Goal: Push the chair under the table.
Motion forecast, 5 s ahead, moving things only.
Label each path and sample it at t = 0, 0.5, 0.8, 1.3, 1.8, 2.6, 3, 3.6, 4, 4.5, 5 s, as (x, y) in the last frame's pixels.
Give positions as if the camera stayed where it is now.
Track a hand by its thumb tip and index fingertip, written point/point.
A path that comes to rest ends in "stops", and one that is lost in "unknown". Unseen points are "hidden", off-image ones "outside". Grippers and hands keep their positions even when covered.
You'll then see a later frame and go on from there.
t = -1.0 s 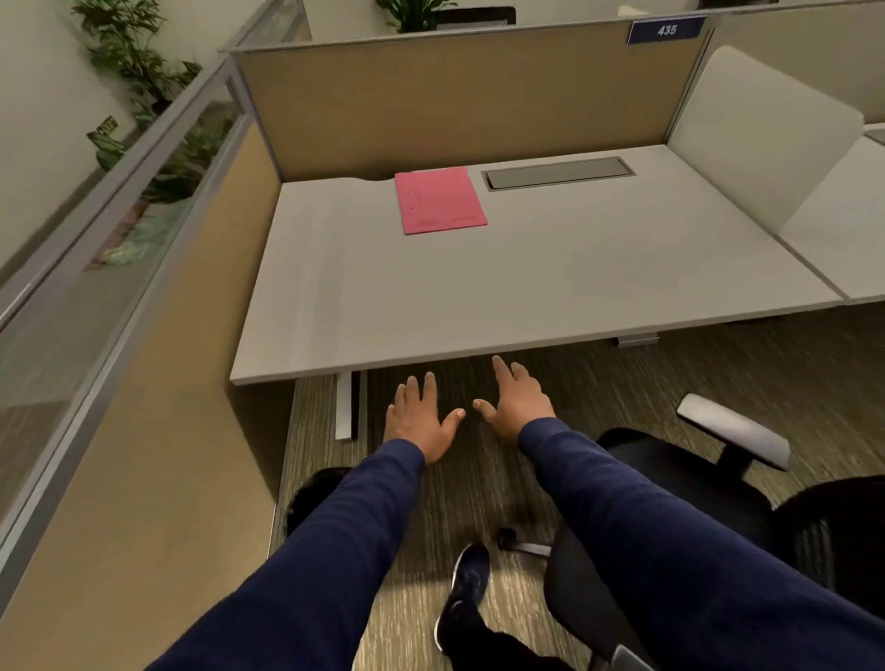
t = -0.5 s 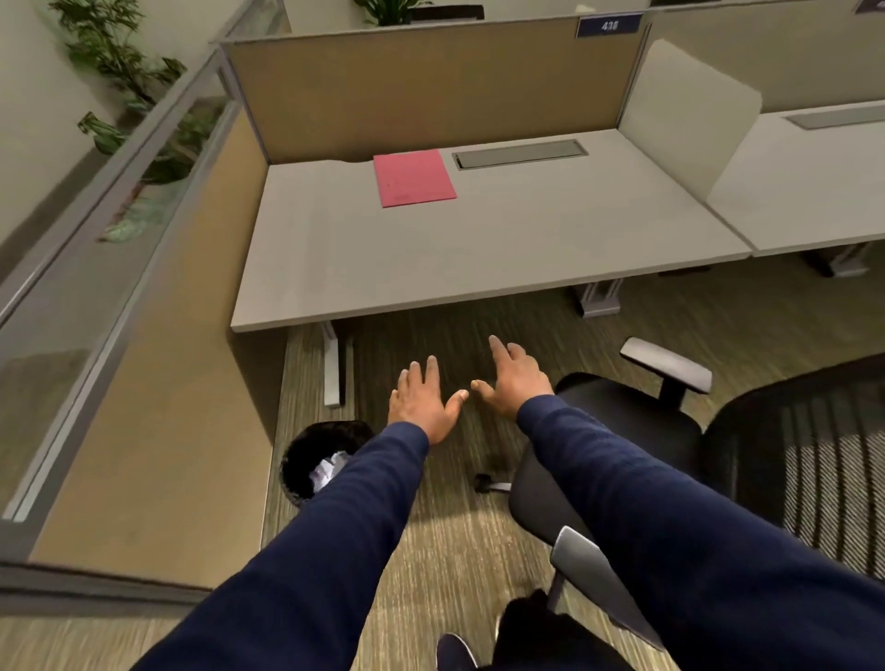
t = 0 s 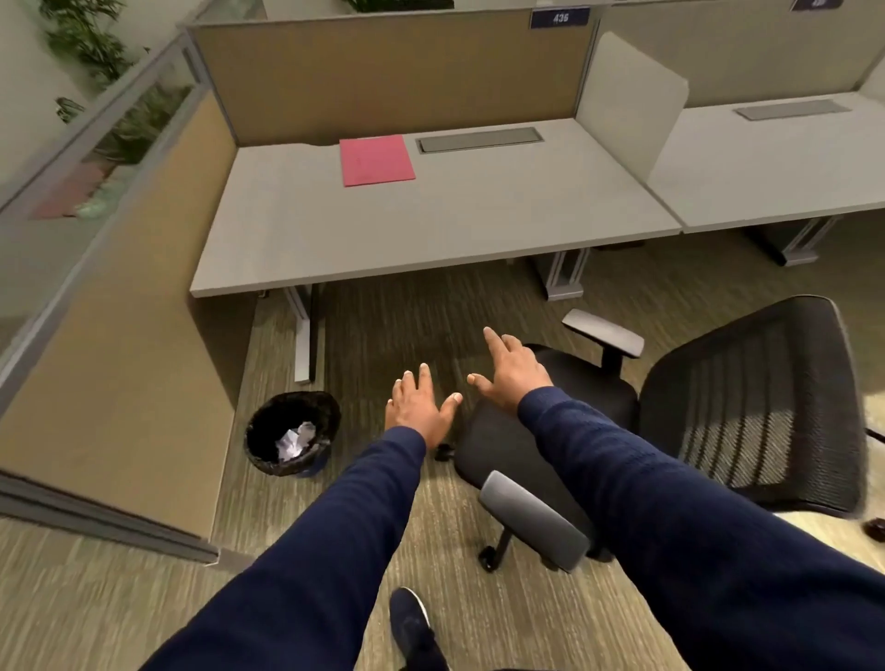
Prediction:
black mesh-back office chair: (608, 415) (608, 415) (608, 415) (608, 415) (565, 425) (537, 405) (516, 395) (491, 369) (465, 354) (445, 350) (446, 335)
left hand: (456, 393)/(421, 365) (646, 461)/(595, 422) (718, 441)/(662, 405) (823, 419)/(746, 393) (870, 442)/(793, 399) (758, 445)/(716, 396) (652, 416)/(621, 388) (560, 360)/(538, 345) (514, 318)/(497, 307) (477, 282)/(464, 272) (458, 258)/(449, 250)
right hand: (471, 375)/(489, 327) (656, 427)/(658, 371) (731, 400)/(726, 354) (809, 380)/(789, 340) (865, 403)/(797, 365) (779, 423)/(721, 385) (678, 398)/(651, 368) (577, 342)/(578, 326) (529, 298)/(540, 293) (495, 258)/(509, 262) (473, 235)/(492, 241)

